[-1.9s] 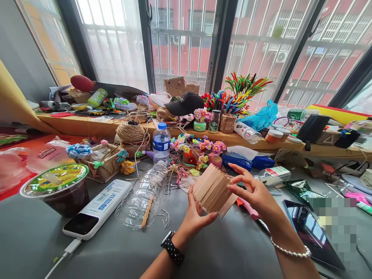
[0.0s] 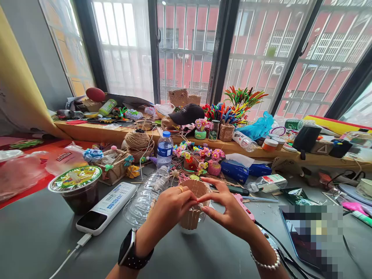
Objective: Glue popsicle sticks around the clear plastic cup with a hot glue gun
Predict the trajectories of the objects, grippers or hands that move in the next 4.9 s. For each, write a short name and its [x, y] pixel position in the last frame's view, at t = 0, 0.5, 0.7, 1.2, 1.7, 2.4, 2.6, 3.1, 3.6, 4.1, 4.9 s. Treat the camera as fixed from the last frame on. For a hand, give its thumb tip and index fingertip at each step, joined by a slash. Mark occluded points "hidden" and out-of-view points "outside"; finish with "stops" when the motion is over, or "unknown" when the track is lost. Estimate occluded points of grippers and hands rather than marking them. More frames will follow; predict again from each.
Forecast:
clear plastic cup covered with popsicle sticks: [192, 208] [192, 204] [192, 206] [186, 222] [185, 231] [186, 228] [189, 221] [192, 216] [190, 220] [195, 215] [187, 213]
wooden popsicle stick: hidden hidden hidden hidden hidden hidden hidden [224, 196] [204, 224] [206, 212] [218, 177]
left hand: [196, 201]/[195, 203] [197, 166]/[196, 168] [193, 183]/[193, 181] [184, 192]/[186, 196] [184, 198]/[183, 203] [184, 197]/[184, 201] [188, 193]/[186, 196] [204, 231]/[195, 218] [198, 225]/[190, 223] [207, 199]/[197, 201] [196, 212]/[183, 204]
right hand: [202, 212]/[197, 204] [228, 188]/[231, 190] [232, 186]/[236, 188] [231, 179]/[229, 181] [198, 187]/[200, 183] [204, 180]/[206, 177] [205, 173]/[206, 171] [225, 190]/[223, 178] [207, 214]/[210, 216] [204, 196]/[204, 193] [226, 185]/[227, 182]

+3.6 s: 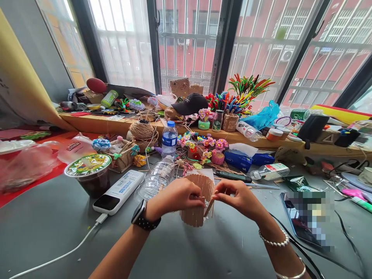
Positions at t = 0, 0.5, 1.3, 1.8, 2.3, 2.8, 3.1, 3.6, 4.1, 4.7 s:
clear plastic cup covered with popsicle sticks: [196, 201] [201, 197] [194, 196] [192, 189] [190, 196] [190, 198] [190, 198] [189, 197] [189, 194] [189, 188]
wooden popsicle stick: [210, 205] [211, 195] [222, 164] [215, 164] [226, 163] hidden hidden hidden hidden hidden
wooden popsicle stick: hidden hidden hidden hidden hidden hidden hidden hidden [217, 160] [203, 175]
left hand: [203, 205]/[196, 205] [212, 184]/[202, 186] [201, 195]/[189, 188] [200, 178]/[194, 179] [196, 194]/[188, 193] [195, 200]/[189, 200] [196, 199]/[191, 198] [195, 198]/[189, 196] [195, 194]/[189, 195] [195, 175]/[188, 182]
right hand: [212, 196]/[214, 198] [209, 181]/[209, 178] [230, 171]/[230, 169] [230, 174]/[228, 172] [232, 164]/[230, 164] [215, 164]/[216, 161] unknown

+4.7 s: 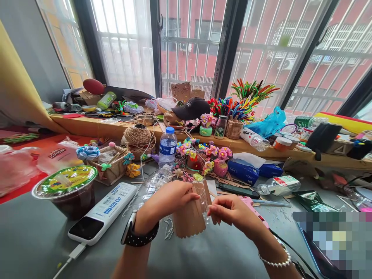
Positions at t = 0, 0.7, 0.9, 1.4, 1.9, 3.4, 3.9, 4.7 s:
wooden popsicle stick: [208, 195] [205, 207] [205, 205] [224, 190] hidden hidden hidden hidden
wooden popsicle stick: hidden hidden hidden hidden hidden hidden [231, 183] [201, 206]
left hand: [198, 194]/[189, 202] [206, 186]/[200, 188] [205, 184]/[203, 186] [202, 191]/[191, 200] [199, 207]/[189, 207] [198, 205]/[191, 204] [203, 200]/[192, 199] [205, 196]/[190, 198]
right hand: [208, 208]/[209, 220] [202, 210]/[209, 220] [203, 208]/[207, 219] [224, 197]/[228, 206] [212, 179]/[214, 174] [212, 178]/[214, 172] [234, 187]/[232, 190] [207, 214]/[208, 219]

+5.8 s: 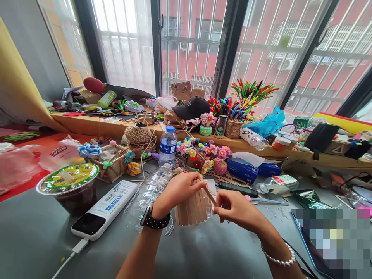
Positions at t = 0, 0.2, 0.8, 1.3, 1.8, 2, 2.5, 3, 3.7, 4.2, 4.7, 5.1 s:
clear plastic cup covered with popsicle sticks: [192, 207] [193, 208] [191, 208] [191, 217] [196, 219] [205, 217] [205, 229] [205, 219] [203, 222] [206, 224] stops
wooden popsicle stick: [210, 195] [213, 193] [206, 198] [238, 178] hidden hidden hidden hidden hidden hidden hidden hidden
wooden popsicle stick: hidden hidden hidden hidden hidden hidden [220, 178] [218, 201] [213, 213] [216, 220] stops
left hand: [206, 183]/[199, 187] [206, 181]/[198, 189] [203, 179]/[197, 189] [204, 214]/[192, 210] [205, 231]/[200, 226] [216, 253]/[216, 248] [216, 231]/[207, 224] [213, 206]/[209, 203] [217, 199]/[214, 197] [218, 205]/[221, 190] [221, 211]/[219, 182] [222, 211]/[214, 193]
right hand: [217, 210]/[219, 211] [224, 201]/[223, 205] [208, 213]/[213, 212] [247, 186]/[244, 184] [209, 179]/[209, 174] [207, 178]/[209, 173] [226, 182]/[227, 184] [225, 213]/[220, 201] [215, 226]/[211, 199] [223, 256]/[209, 191] [219, 250]/[207, 190] [219, 252]/[207, 190]

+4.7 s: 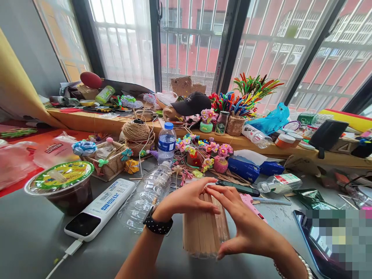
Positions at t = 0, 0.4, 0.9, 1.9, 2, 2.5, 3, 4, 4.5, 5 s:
clear plastic cup covered with popsicle sticks: [205, 226] [205, 225] [205, 222] [205, 225] [205, 223] [202, 218] [207, 223] stops
wooden popsicle stick: [216, 223] [214, 222] [215, 221] [224, 222] [224, 220] [222, 217] [240, 191] [214, 193] [211, 191] [211, 191]
left hand: [221, 213]/[219, 181] [222, 213]/[213, 193] [216, 199]/[206, 205] [212, 206]/[197, 208] [210, 205]/[197, 208] [209, 207]/[198, 210] [218, 239]/[211, 221] [193, 195]/[187, 200] [193, 195]/[184, 208] [190, 198]/[185, 209]
right hand: [218, 254]/[207, 190] [218, 256]/[207, 190] [220, 253]/[209, 190] [232, 256]/[214, 195] [233, 254]/[215, 194] [231, 245]/[214, 192] [242, 214]/[233, 172] [219, 200]/[220, 209] [221, 199]/[218, 209] [220, 198]/[216, 209]

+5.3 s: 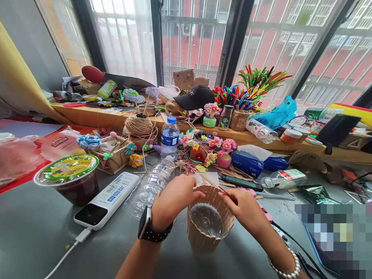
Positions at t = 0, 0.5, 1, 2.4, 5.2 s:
clear plastic cup covered with popsicle sticks: [209, 219] [214, 213] [228, 186] [232, 178] hidden
wooden popsicle stick: [214, 186] [221, 184] [251, 175] [262, 181] [256, 180]
left hand: [201, 194]/[195, 193] [202, 182]/[203, 189] [221, 186]/[213, 159] [243, 208]/[227, 148] unknown
right hand: [221, 193]/[222, 204] [231, 196]/[225, 197] [250, 180]/[245, 175] [248, 183]/[247, 174] [256, 180]/[272, 161]

